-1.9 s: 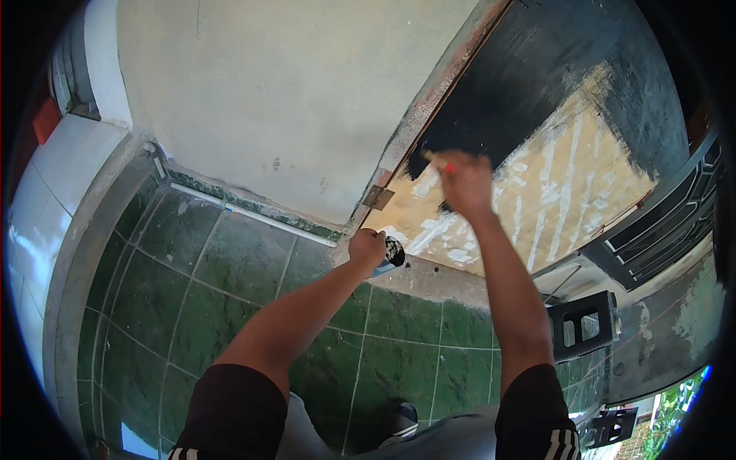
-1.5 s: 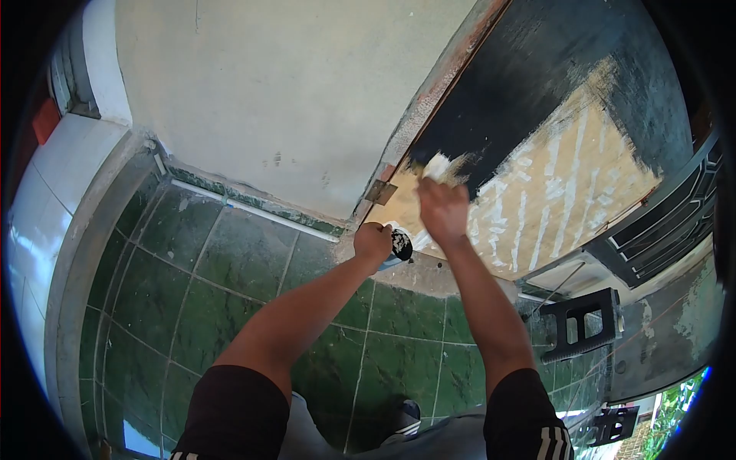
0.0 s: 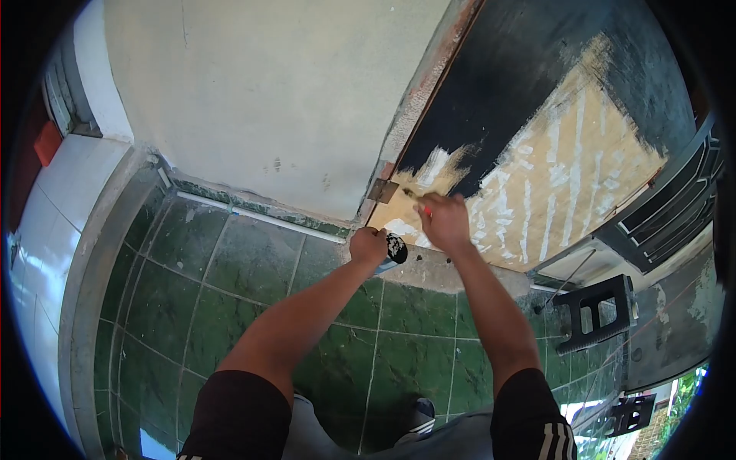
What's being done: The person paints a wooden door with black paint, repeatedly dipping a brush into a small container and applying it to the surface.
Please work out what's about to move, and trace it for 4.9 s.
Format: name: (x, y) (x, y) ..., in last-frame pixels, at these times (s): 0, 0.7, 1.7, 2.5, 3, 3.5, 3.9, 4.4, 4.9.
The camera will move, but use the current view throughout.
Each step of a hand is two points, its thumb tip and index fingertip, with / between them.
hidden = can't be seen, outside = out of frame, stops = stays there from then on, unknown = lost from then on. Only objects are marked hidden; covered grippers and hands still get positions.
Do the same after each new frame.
paintbrush with red-tipped wooden handle: (415, 199) (410, 215) (508, 166) (543, 159) (495, 168) (451, 211) (518, 163) (537, 157) (503, 180)
small plastic cup of black paint: (392, 251) (390, 254) (403, 244) (409, 252) (411, 254) (407, 250) (405, 250) (407, 248) (412, 243)
left hand: (384, 230)/(379, 240) (381, 232)/(377, 243) (392, 220)/(390, 231) (398, 229)/(395, 237) (401, 230)/(398, 238) (398, 228)/(395, 235) (396, 226)/(391, 236) (397, 225)/(395, 233) (400, 218)/(397, 227)
right hand: (419, 208)/(420, 204) (416, 220)/(416, 219) (508, 174)/(509, 162) (534, 168)/(539, 161) (494, 174)/(494, 164) (456, 215)/(453, 210) (514, 172)/(517, 165) (532, 166)/(539, 156) (501, 186)/(503, 173)

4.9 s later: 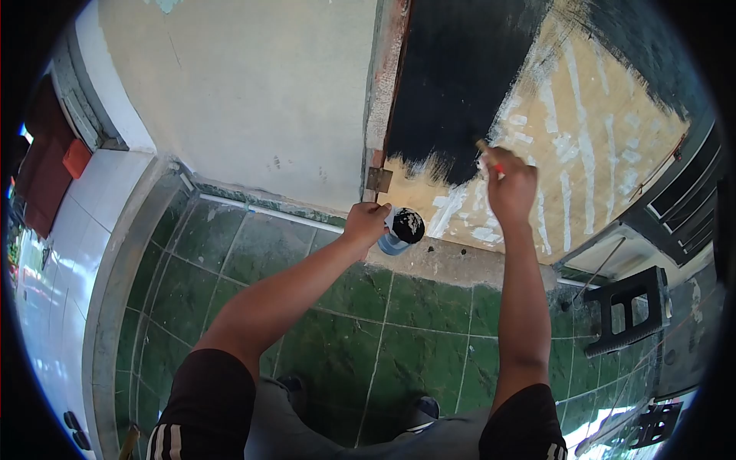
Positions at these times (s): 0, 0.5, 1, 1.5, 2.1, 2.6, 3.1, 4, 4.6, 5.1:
paintbrush with red-tipped wooden handle: (486, 153) (451, 189) (424, 205) (427, 197) (429, 206) (476, 136) (449, 187) (475, 124) (470, 126) (477, 132)
small plastic cup of black paint: (403, 230) (402, 229) (412, 214) (406, 205) (402, 199) (399, 211) (402, 216) (401, 227) (403, 221) (401, 220)
left hand: (388, 205)/(388, 214) (388, 204)/(389, 214) (400, 192)/(400, 206) (390, 184)/(393, 196) (385, 176)/(389, 189) (383, 187)/(386, 199) (387, 192)/(389, 204) (388, 203)/(388, 216) (389, 196)/(390, 209) (387, 195)/(389, 209)
right hand: (486, 160)/(486, 146) (453, 188)/(458, 188) (422, 204)/(431, 206) (429, 199)/(433, 199) (433, 201)/(436, 199) (477, 146)/(481, 135) (451, 191)/(450, 186) (472, 143)/(476, 134) (471, 134)/(477, 131) (478, 132)/(483, 129)

